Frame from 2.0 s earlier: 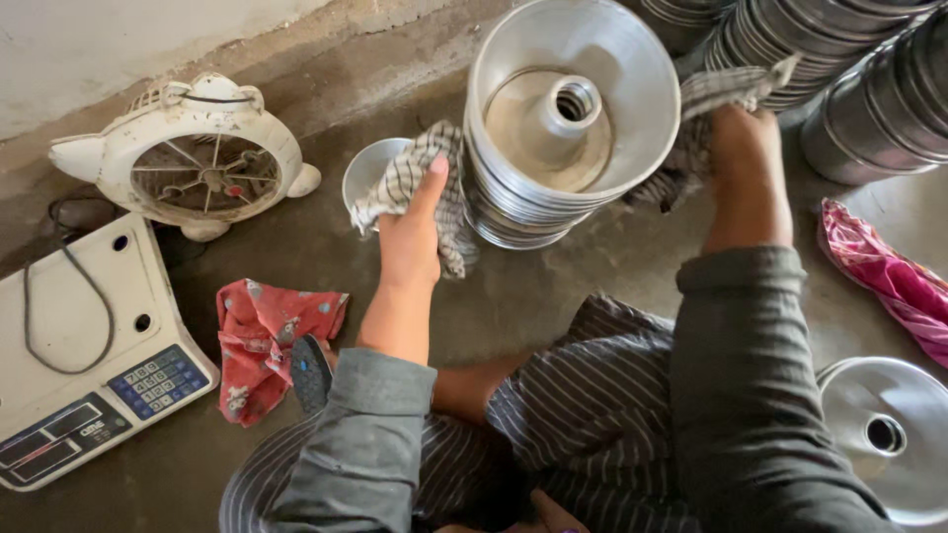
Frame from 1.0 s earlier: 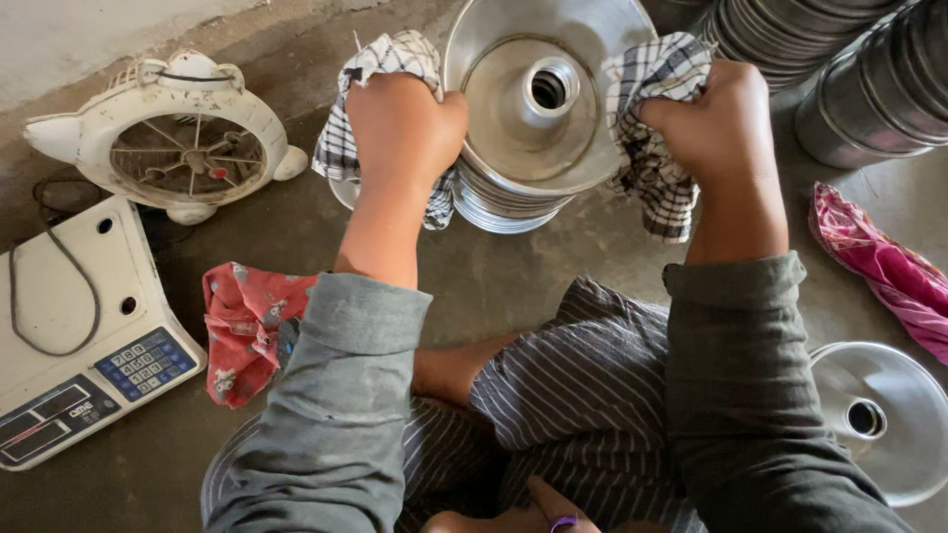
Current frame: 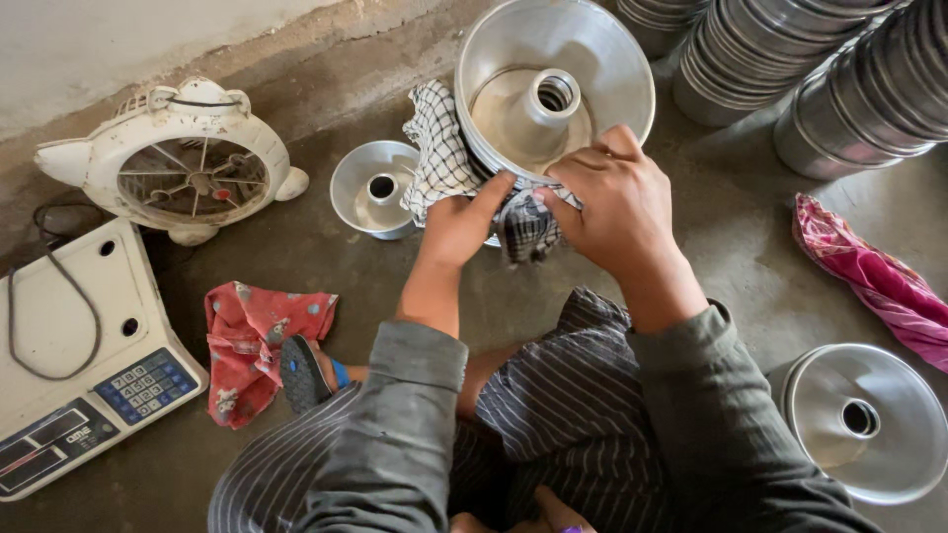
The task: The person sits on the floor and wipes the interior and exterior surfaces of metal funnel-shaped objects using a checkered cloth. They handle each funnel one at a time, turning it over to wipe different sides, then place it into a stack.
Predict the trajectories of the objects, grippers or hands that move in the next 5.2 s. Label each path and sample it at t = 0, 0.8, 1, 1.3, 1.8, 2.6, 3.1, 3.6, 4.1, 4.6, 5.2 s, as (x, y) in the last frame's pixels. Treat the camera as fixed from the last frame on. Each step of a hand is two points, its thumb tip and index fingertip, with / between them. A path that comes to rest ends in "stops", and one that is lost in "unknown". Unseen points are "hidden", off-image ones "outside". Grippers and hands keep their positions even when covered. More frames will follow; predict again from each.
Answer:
large aluminium tube pan: (554, 89) (557, 93) (552, 95) (544, 104) (548, 96) (588, 72) (598, 73) (460, 148) (397, 187) (852, 136) outside
white checkered cloth: (438, 152) (409, 140) (390, 112) (379, 116) (396, 151) (432, 169) (446, 189) (319, 253) (337, 261) (353, 268) (400, 287)
dark-striped checkered cloth: (529, 219) (622, 207) (626, 201) (613, 214) (597, 220) (620, 227) (632, 219) (566, 314) (533, 346) (703, 324) (807, 461)
left hand: (509, 176)/(495, 141) (463, 119)/(459, 108) (475, 92)/(441, 125) (446, 97)/(420, 109) (456, 106)/(434, 135) (454, 118)/(446, 120) (461, 143)/(467, 146) (229, 254)/(341, 160) (220, 274)/(307, 184) (210, 289)/(329, 198) (281, 294)/(365, 210)
right hand: (537, 196)/(549, 174) (664, 96)/(673, 89) (636, 106)/(647, 99) (637, 119)/(643, 112) (611, 140)/(634, 119) (656, 148)/(668, 114) (670, 144)/(699, 132) (575, 206)/(576, 144) (528, 239)/(518, 176) (826, 277)/(837, 252) (897, 456)/(876, 448)

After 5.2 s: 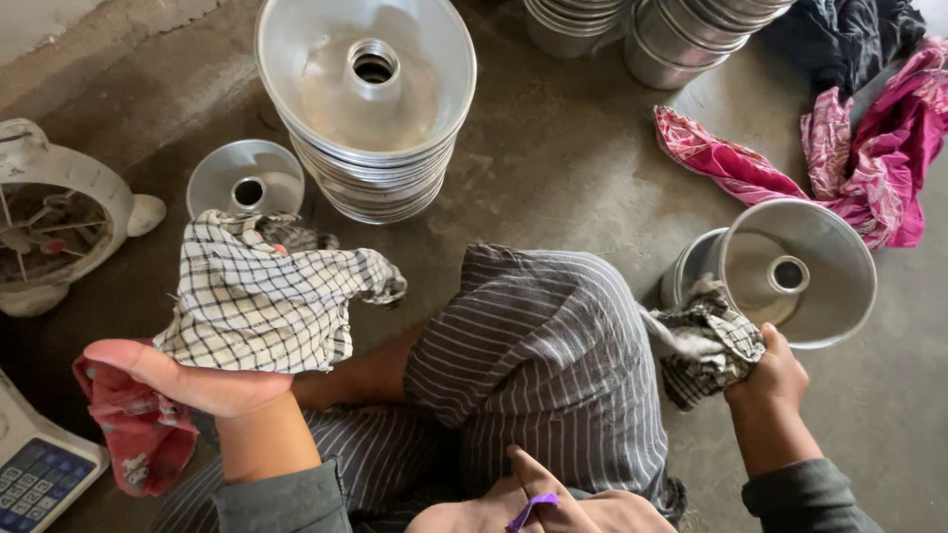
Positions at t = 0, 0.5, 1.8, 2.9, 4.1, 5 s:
large aluminium tube pan: (797, 274) (725, 294) stops
small aluminium tube pan: (367, 71) (367, 71) (368, 73) (372, 91) (372, 91) (358, 91)
white checkered cloth: (270, 296) (228, 287) (175, 127) (142, 84) (360, 289) (360, 289)
dark-striped checkered cloth: (705, 343) (674, 342) (474, 174) (479, 169) (488, 148) (465, 176)
left hand: (103, 344)/(210, 224) (64, 341)/(175, 213) (269, 105)/(248, 128) (261, 64)/(243, 63) (294, 130)/(263, 121) (248, 97)/(231, 94)
right hand: (768, 317)/(753, 316) (680, 277)/(658, 266) (464, 94)/(484, 90) (464, 64)/(473, 58) (452, 45)/(462, 28) (447, 57)/(466, 52)

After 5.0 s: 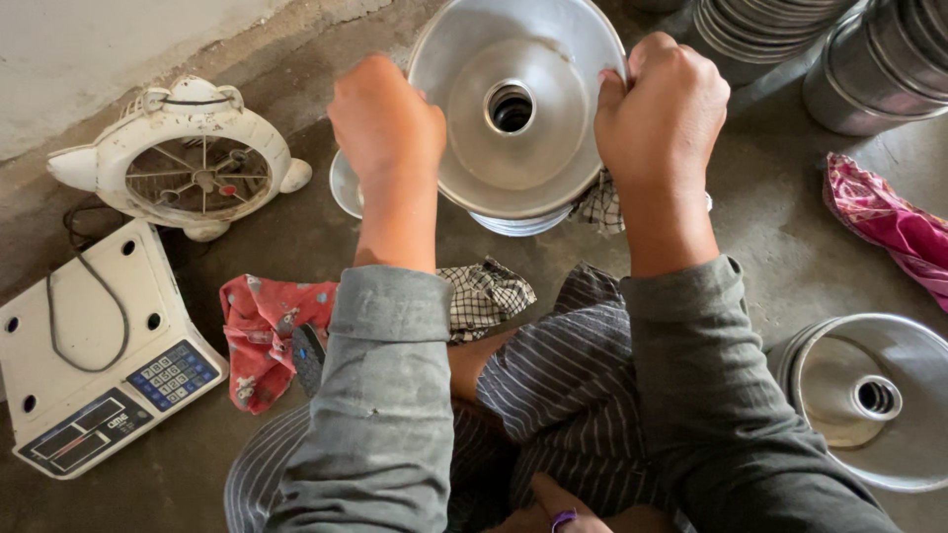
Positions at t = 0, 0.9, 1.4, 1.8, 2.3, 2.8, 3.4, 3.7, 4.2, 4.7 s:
small aluminium tube pan: (515, 104) (516, 108) (511, 105) (514, 98) (328, 168) (368, 265) (406, 255) (410, 259) (398, 275) (426, 277)
small aluminium tube pan: hidden hidden hidden hidden hidden (343, 290) (367, 273) (367, 276) (369, 306) (390, 315)
dark-striped checkered cloth: (600, 203) (620, 208) (599, 221) (593, 226) (511, 316) (452, 353) (432, 365) (435, 372) (455, 367) (466, 383)
left hand: (414, 96)/(401, 92) (429, 132)/(404, 113) (405, 113)/(395, 108) (407, 88)/(395, 74) (135, 163)/(192, 97) (313, 257)/(338, 257) (372, 255)/(377, 250) (375, 256)/(373, 241) (342, 256)/(386, 268) (374, 260)/(402, 277)
right hand: (613, 79)/(636, 77) (601, 109)/(638, 98) (609, 103)/(629, 108) (612, 108)/(634, 104) (494, 197)/(505, 188) (401, 280)/(414, 249) (380, 301)/(391, 294) (388, 304)/(402, 303) (409, 332)/(411, 321) (404, 334)/(421, 329)

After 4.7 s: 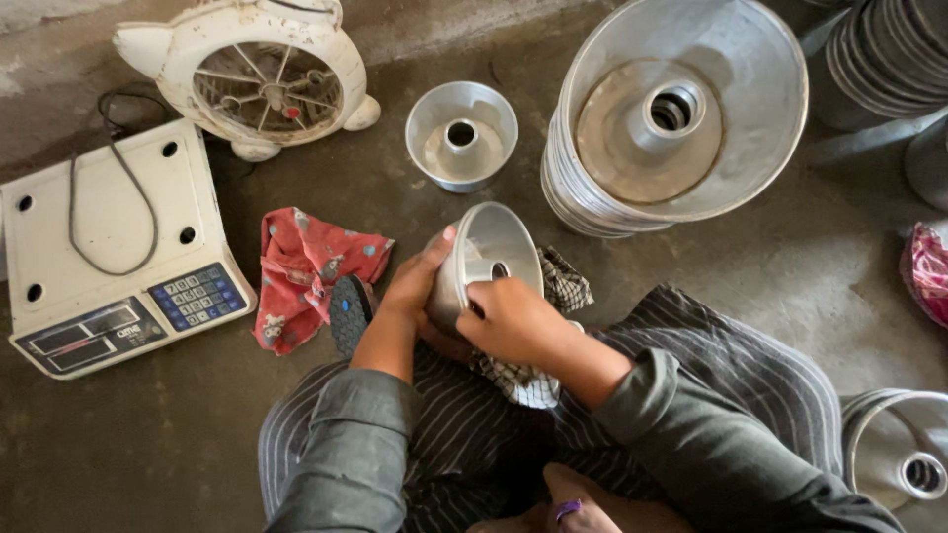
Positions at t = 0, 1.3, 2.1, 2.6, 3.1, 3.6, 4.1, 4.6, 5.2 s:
small aluminium tube pan: (495, 258) (489, 309) (458, 309) (485, 294) (486, 310) (484, 335) (476, 301) (480, 303) (502, 273)
small aluminium tube pan: (449, 289) (443, 353) (409, 339) (455, 371) (471, 381) (457, 382) (450, 355) (463, 367) (480, 333)
dark-striped checkered cloth: (523, 378) (549, 351) (520, 335) (529, 340) stops
left hand: (446, 227)/(460, 249) (444, 236)/(456, 240) (378, 211)/(415, 211) (452, 253)/(462, 246) (473, 273)/(459, 252) (465, 262)/(458, 244) (443, 234)/(431, 225) (448, 254)/(444, 236) (453, 240)/(460, 224)
right hand: (465, 313)/(481, 310) (486, 386)/(498, 379) (478, 404)/(472, 377) (471, 346)/(469, 338) (502, 375)/(496, 359) (483, 385)/(473, 379) (467, 339)/(473, 348) (481, 343)/(486, 350) (493, 321)/(492, 297)

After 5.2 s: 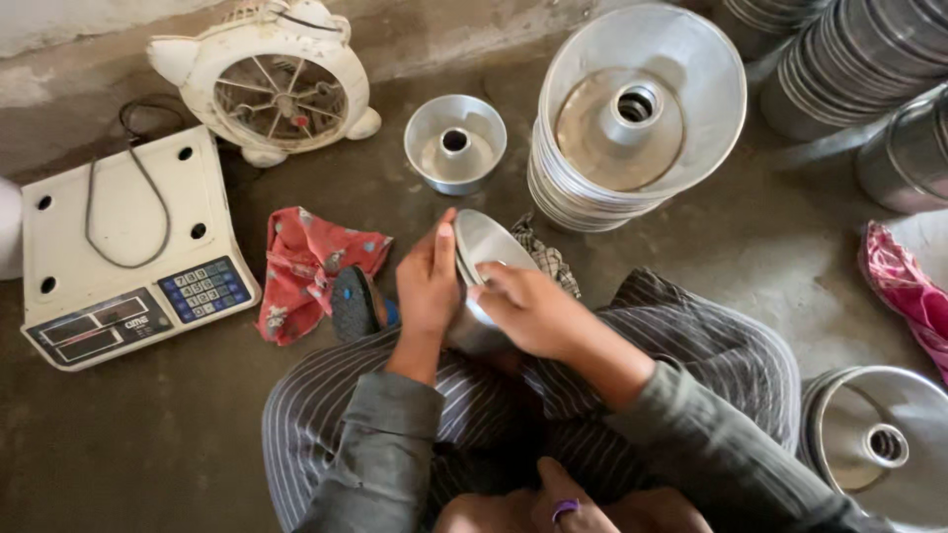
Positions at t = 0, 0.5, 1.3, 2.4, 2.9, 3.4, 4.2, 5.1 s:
small aluminium tube pan: (492, 258) (458, 199) (463, 195) (445, 203) (458, 232) (499, 309) (505, 343) (465, 306)
small aluminium tube pan: (471, 314) (424, 195) (426, 181) (408, 190) (406, 204) (435, 276) (423, 307) (363, 296)
left hand: (447, 226)/(453, 216) (413, 237)/(434, 212) (452, 237)/(462, 219) (446, 245)/(445, 227) (407, 254)/(424, 225) (405, 270)/(410, 225) (478, 263)/(494, 254) (400, 233)/(431, 239)
right hand: (483, 300)/(482, 280) (495, 227)/(473, 221) (505, 222)/(492, 212) (486, 238)/(474, 232) (478, 250)/(460, 236) (473, 238)/(470, 228) (461, 260)/(465, 260) (513, 258)/(521, 249)

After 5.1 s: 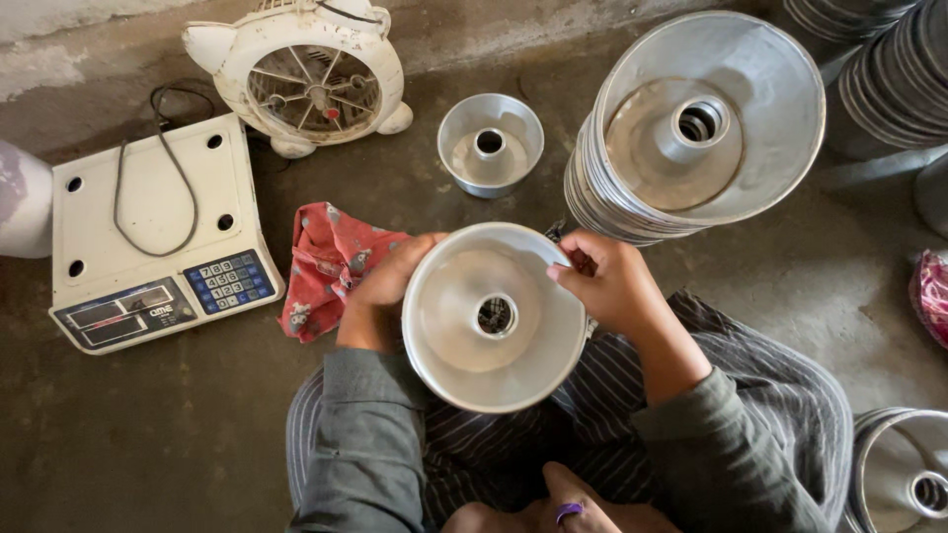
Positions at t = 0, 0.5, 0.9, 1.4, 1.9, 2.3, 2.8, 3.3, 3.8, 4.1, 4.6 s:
small aluminium tube pan: (495, 317) (518, 316) (491, 273) (471, 204) (466, 200) (466, 191) (388, 201) (465, 241) (549, 277) (479, 282) (484, 284)
small aluminium tube pan: (410, 326) (430, 316) (409, 284) (447, 265) (359, 198) (378, 192) stops
dark-striped checkered cloth: (539, 321) (539, 321) (539, 321) (539, 321) (539, 321) (539, 321) (529, 306) (544, 151) (539, 207) (537, 229) (532, 252)
left hand: (431, 238)/(462, 245) (442, 249)/(481, 246) (406, 234)/(439, 214) (382, 218)/(381, 194) (333, 217)/(327, 215) (325, 186)/(375, 168) (289, 221)/(323, 194) (391, 211)/(422, 197) (535, 330)/(527, 289) (469, 264)/(477, 248) (458, 269)/(480, 257)
right hand: (548, 272)/(556, 263) (563, 251)/(561, 237) (552, 256)/(560, 244) (524, 263)/(517, 260) (531, 252)/(534, 240) (532, 245)/(529, 219) (539, 340)/(529, 299) (594, 205)/(590, 181) (509, 238)/(509, 231) (468, 319)/(464, 293) (481, 324)/(467, 303)

